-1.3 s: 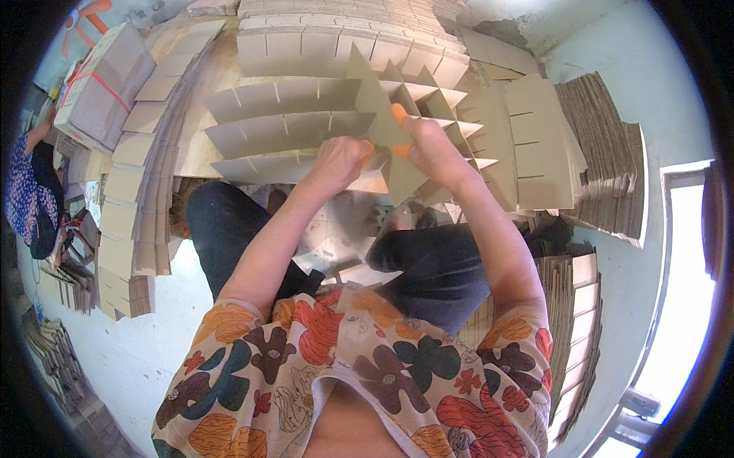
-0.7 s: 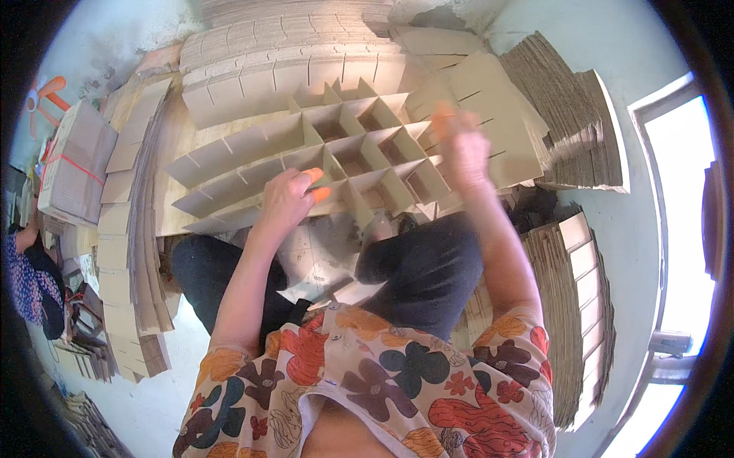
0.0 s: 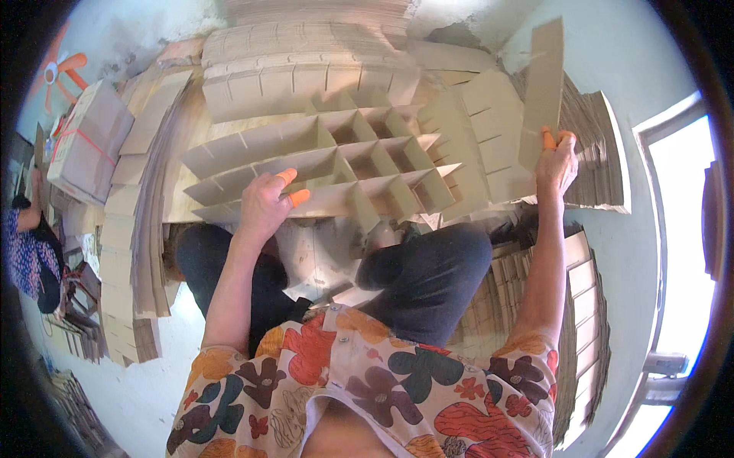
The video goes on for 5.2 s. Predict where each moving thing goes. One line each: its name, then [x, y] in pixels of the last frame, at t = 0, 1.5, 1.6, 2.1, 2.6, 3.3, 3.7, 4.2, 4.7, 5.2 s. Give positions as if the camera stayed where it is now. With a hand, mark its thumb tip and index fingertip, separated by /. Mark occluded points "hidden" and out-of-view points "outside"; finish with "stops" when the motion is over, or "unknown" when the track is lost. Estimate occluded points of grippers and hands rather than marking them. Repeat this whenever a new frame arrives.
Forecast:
cardboard divider grid: [323, 163] [297, 164] [299, 166] [321, 163] [324, 162] [285, 164] [306, 171] [307, 168] [315, 160] [315, 154]
short slotted cardboard strip: [542, 94] [300, 148] [302, 149] [303, 169] [302, 170] hidden hidden hidden [305, 148] [298, 135]
short slotted cardboard strip: hidden [504, 134] [504, 134] [504, 134] [507, 136] [297, 130] [263, 156] [263, 160] [262, 165] [266, 159]
left hand: [301, 195]/[293, 175] [289, 191]/[293, 186] [289, 191]/[292, 186] [291, 203]/[290, 180] [281, 199]/[277, 174] [255, 203]/[253, 193] [256, 200]/[254, 192] [254, 195]/[256, 189] stops
right hand: [542, 134]/[553, 141] [332, 177]/[324, 157] [329, 186]/[320, 160] [463, 144]/[472, 127] [525, 154]/[546, 154] [333, 149]/[339, 105] [285, 171]/[280, 138] [281, 172]/[283, 163] [283, 183]/[277, 168] [287, 172]/[282, 159]

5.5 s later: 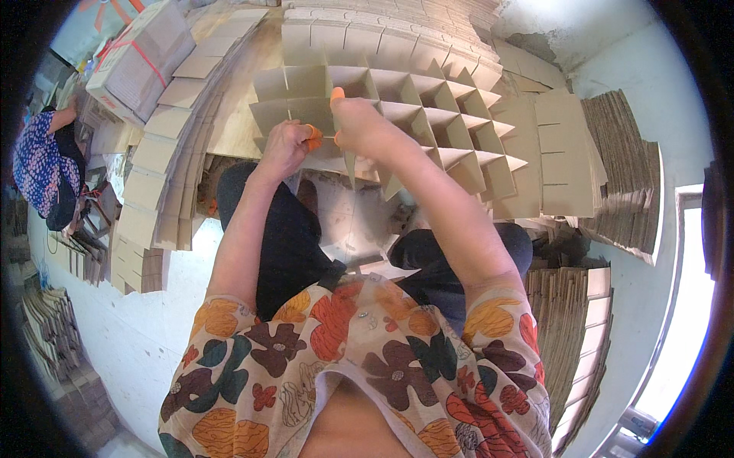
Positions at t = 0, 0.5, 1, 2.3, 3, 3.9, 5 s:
cardboard divider grid: [384, 124] [385, 124] [393, 126] [384, 126] [379, 110] [379, 120] [374, 128]
short slotted cardboard strip: [373, 97] [375, 122] [373, 124] hidden hidden hidden hidden
short slotted cardboard strip: [564, 155] [564, 155] [566, 154] [285, 94] [280, 102] [281, 104] hidden
left hand: [315, 142]/[315, 137] [322, 147]/[325, 136] [318, 146]/[323, 131] [282, 143]/[282, 136] [284, 142]/[282, 136] [284, 138]/[284, 131] [313, 116]/[325, 100]
right hand: [344, 139]/[344, 125] [465, 124]/[471, 107] [577, 178]/[596, 181] [319, 97]/[331, 79] [310, 114]/[314, 90] [301, 132]/[300, 114] [400, 148]/[415, 128]

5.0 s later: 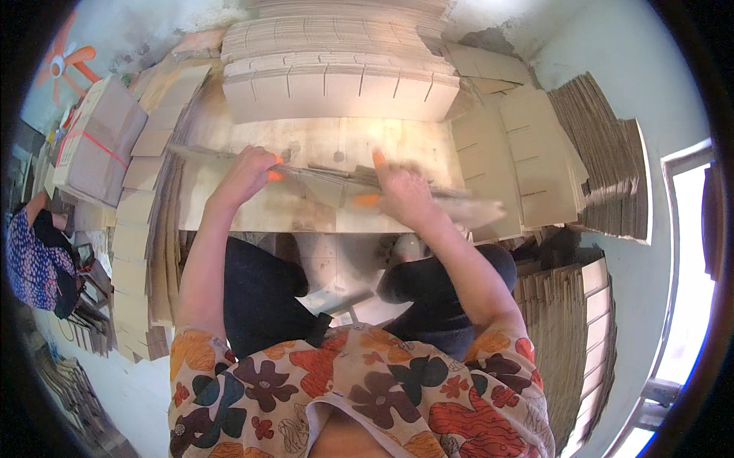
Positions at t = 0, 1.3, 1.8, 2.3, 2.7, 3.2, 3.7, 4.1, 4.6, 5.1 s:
cardboard divider grid: [335, 177] [134, 206] [129, 215] [139, 183] stops
short slotted cardboard strip: [539, 158] [539, 158] [539, 158] [547, 153] [545, 113] [485, 76] [486, 81] [486, 84] [472, 89] [463, 87]
long slotted cardboard strip: hidden hidden hidden [342, 91] [342, 91] [341, 97] [342, 105] [342, 104] [351, 121] [356, 141]
left hand: [271, 178]/[279, 159] [144, 214]/[134, 200] [163, 211]/[147, 202] [248, 149]/[237, 137] [372, 91]/[367, 66] [394, 87]/[397, 80] [402, 99]/[401, 94] [398, 96]/[404, 91] [415, 119]/[417, 120] [420, 128]/[423, 129]
right hand: [363, 197]/[375, 171] [507, 187]/[520, 172] [499, 183]/[518, 170] [514, 172]/[523, 176] [552, 148]/[556, 145] [494, 115]/[509, 97] [496, 111]/[512, 93] [493, 113]/[509, 96] [476, 114]/[487, 100] [464, 141]/[478, 114]

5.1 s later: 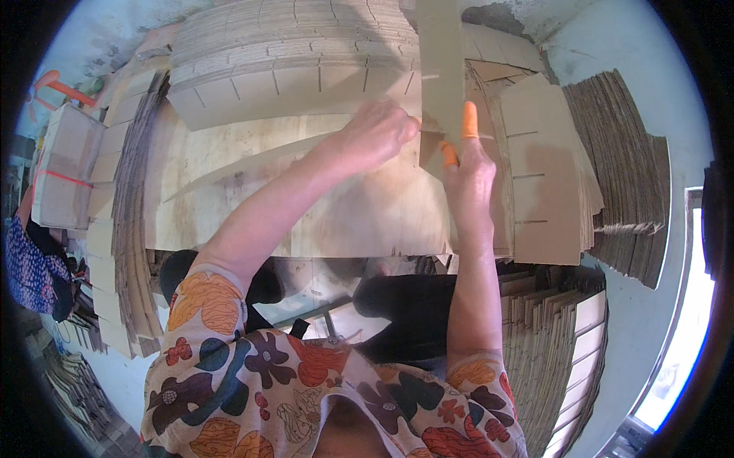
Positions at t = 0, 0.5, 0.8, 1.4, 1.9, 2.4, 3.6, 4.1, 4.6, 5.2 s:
short slotted cardboard strip: [443, 86] [444, 90] [448, 88] [446, 95] [426, 110] [434, 110] [423, 154] [413, 167] [418, 165] [420, 159]
long slotted cardboard strip: [312, 151] [346, 162] [351, 165] [352, 188] [335, 201] [339, 200] [330, 234] [325, 236] [317, 238] [307, 227]
long slotted cardboard strip: [304, 89] [304, 89] [304, 89] [302, 105] [304, 129] [337, 156] [330, 183] [320, 185] [269, 182] [269, 182]
long slotted cardboard strip: hidden hidden hidden [296, 84] [296, 84] [296, 84] [307, 106] [305, 128] [298, 128] [298, 128]
bunch of short slotted cardboard strips: hidden hidden hidden hidden hidden hidden hidden [530, 177] [534, 172] [515, 159]
left hand: [390, 134]/[394, 136] [381, 96]/[378, 72] [371, 72]/[375, 66] [378, 81]/[381, 80] [378, 110]/[382, 108] [378, 81]/[379, 57] [377, 97]/[378, 96] [342, 142]/[340, 113] [301, 239]/[299, 199] [299, 219]/[296, 211]
right hand: [447, 152]/[469, 117] [437, 159]/[470, 117] [446, 160]/[476, 115] [450, 178]/[474, 125] [435, 187]/[457, 142] [435, 197]/[461, 151] [436, 234]/[444, 184] [444, 220]/[449, 192] [486, 198]/[504, 188] [538, 185]/[557, 177]

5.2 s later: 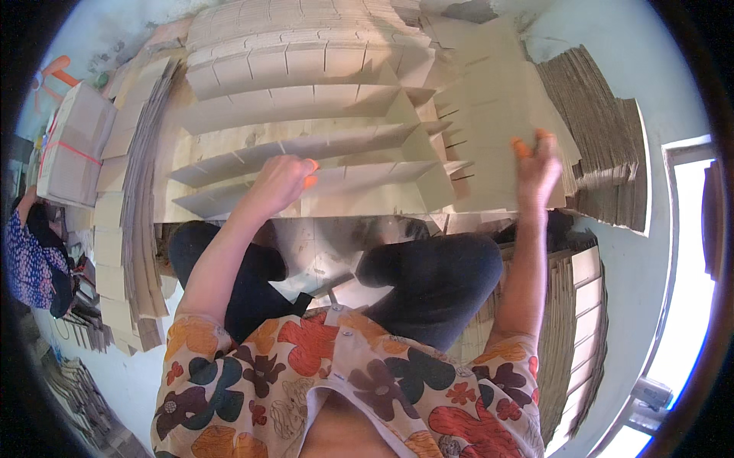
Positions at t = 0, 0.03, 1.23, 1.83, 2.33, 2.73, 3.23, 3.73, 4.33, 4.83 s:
long slotted cardboard strip: [315, 189] [316, 191] [289, 184] [286, 182] [294, 180] [294, 180] [294, 180] [286, 181] [286, 194] [286, 193]
long slotted cardboard strip: [304, 149] [304, 149] [304, 149] [304, 149] [304, 149] [304, 149] [284, 145] stops
long slotted cardboard strip: [304, 103] [304, 103] [304, 103] [304, 103] [279, 108] [278, 116] [274, 110] stops
bunch of short slotted cardboard strips: [495, 120] [499, 121] [421, 140] stops
short slotted cardboard strip: [507, 110] [507, 110] [382, 118] [369, 122] [370, 129] [358, 142] stops
short slotted cardboard strip: hidden hidden hidden hidden hidden [432, 137] [448, 136] [400, 104] [360, 114] [349, 134]
left hand: [309, 181]/[306, 174] [312, 181]/[308, 174] [351, 176]/[352, 164] [352, 167]/[355, 162] [308, 91]/[307, 88] [302, 93]/[301, 75] [300, 151]/[297, 133] [327, 184]/[324, 172] [326, 177]/[323, 176] [328, 177]/[325, 176]
right hand: [519, 142]/[536, 134] [525, 138]/[541, 130] [430, 138]/[434, 102] [411, 138]/[411, 111] [408, 144]/[412, 138] [448, 115]/[462, 98] [473, 131]/[473, 133] [428, 104]/[439, 73] [379, 111]/[381, 80] [356, 131]/[357, 113]

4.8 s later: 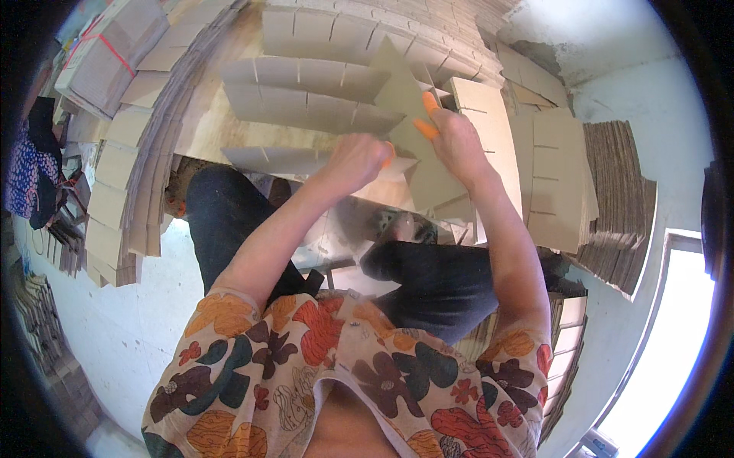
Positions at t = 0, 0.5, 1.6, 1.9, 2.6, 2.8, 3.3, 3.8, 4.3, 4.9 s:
short slotted cardboard strip: hidden hidden [445, 147] [442, 151] hidden hidden hidden hidden [433, 122] [431, 120]
short slotted cardboard strip: [415, 128] [402, 140] [399, 143] [399, 143] hidden hidden hidden hidden hidden hidden
short slotted cardboard strip: [491, 149] [491, 149] [504, 159] [511, 129] [443, 119] [402, 114] [385, 106] [371, 117] [363, 117] [361, 125]
left hand: [379, 161]/[376, 159] [385, 160]/[385, 155] [358, 159]/[354, 140] [341, 160]/[335, 141] [343, 160]/[338, 158] [344, 161]/[340, 162] [345, 160]/[340, 160] [348, 158]/[344, 158] stops
right hand: [423, 127]/[429, 111] [421, 163]/[418, 152] [533, 156]/[529, 156] [546, 130]/[555, 121] [479, 107]/[492, 79] [424, 97]/[435, 69] [406, 88]/[410, 65] [381, 103]/[384, 88] [380, 132]/[387, 127] [373, 130]/[377, 126]

